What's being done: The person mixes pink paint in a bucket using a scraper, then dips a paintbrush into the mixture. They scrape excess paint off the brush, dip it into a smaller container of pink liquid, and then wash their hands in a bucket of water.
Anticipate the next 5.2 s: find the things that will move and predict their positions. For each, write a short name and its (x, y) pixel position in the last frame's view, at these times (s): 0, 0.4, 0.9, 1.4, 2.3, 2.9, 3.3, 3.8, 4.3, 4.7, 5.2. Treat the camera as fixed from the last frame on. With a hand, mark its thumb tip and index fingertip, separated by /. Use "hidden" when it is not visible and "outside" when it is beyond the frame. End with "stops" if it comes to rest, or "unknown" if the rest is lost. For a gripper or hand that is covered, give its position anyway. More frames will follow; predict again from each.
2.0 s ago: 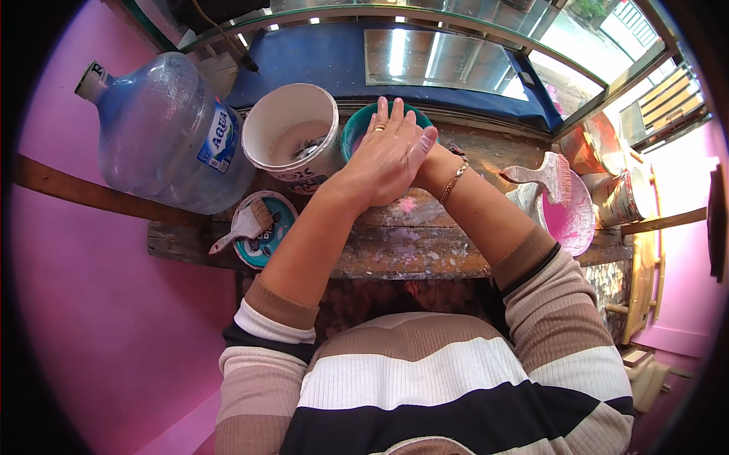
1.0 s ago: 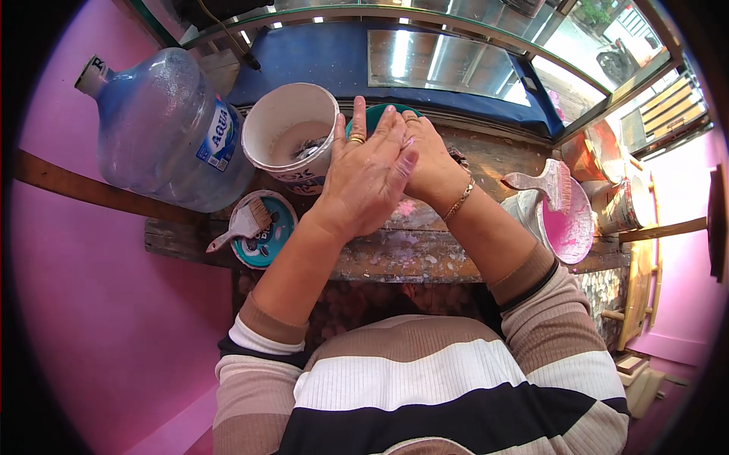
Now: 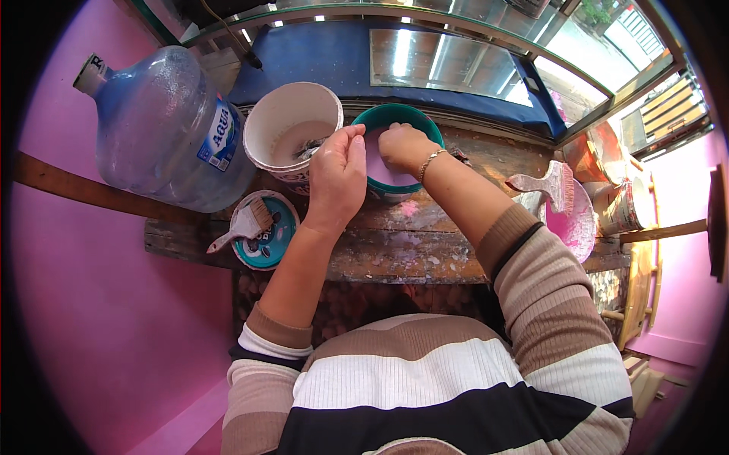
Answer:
left hand: (359, 137)/(363, 131) (364, 105)/(375, 120) (421, 125)/(408, 132) (371, 121)/(371, 122) (395, 137)/(400, 139) (368, 114)/(392, 123) (383, 125)/(397, 129) (388, 119)/(400, 120) (382, 117)/(410, 121) (375, 112)/(407, 114) (395, 115)/(410, 121)
right hand: (389, 152)/(390, 148) (380, 161)/(382, 159) (383, 166)/(376, 153) (385, 148)/(391, 154) (381, 112)/(384, 135) (372, 154)/(375, 156) (379, 136)/(398, 134) (382, 128)/(394, 127) (386, 124)/(393, 134) (388, 116)/(381, 131) (393, 122)/(396, 133)

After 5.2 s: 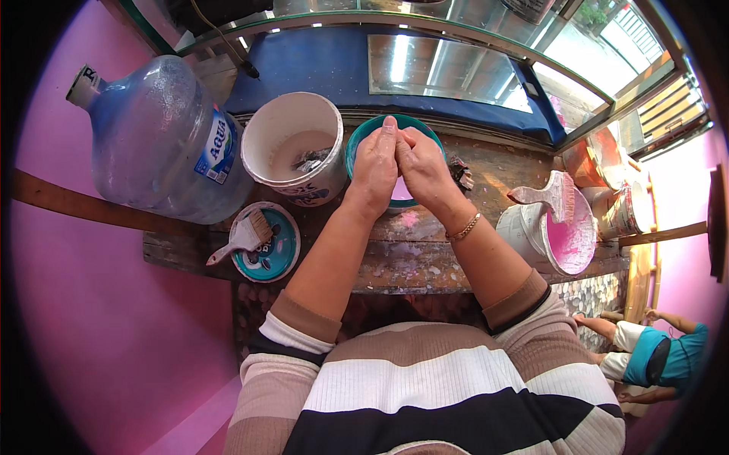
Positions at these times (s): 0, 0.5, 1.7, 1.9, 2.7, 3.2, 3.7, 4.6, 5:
left hand: (392, 128)/(408, 133) (385, 123)/(408, 140) (406, 132)/(407, 150) (415, 151)/(408, 155) (359, 112)/(381, 118) (400, 136)/(413, 119) (382, 152)/(398, 142) (381, 245)/(373, 205) (366, 271)/(357, 234)
right hand: (391, 134)/(394, 145) (385, 134)/(376, 147) (381, 174)/(385, 165) (375, 178)/(375, 167) (401, 147)/(403, 129) (359, 133)/(378, 130) (402, 95)/(400, 94) (421, 209)/(439, 189) (380, 201)/(417, 181)

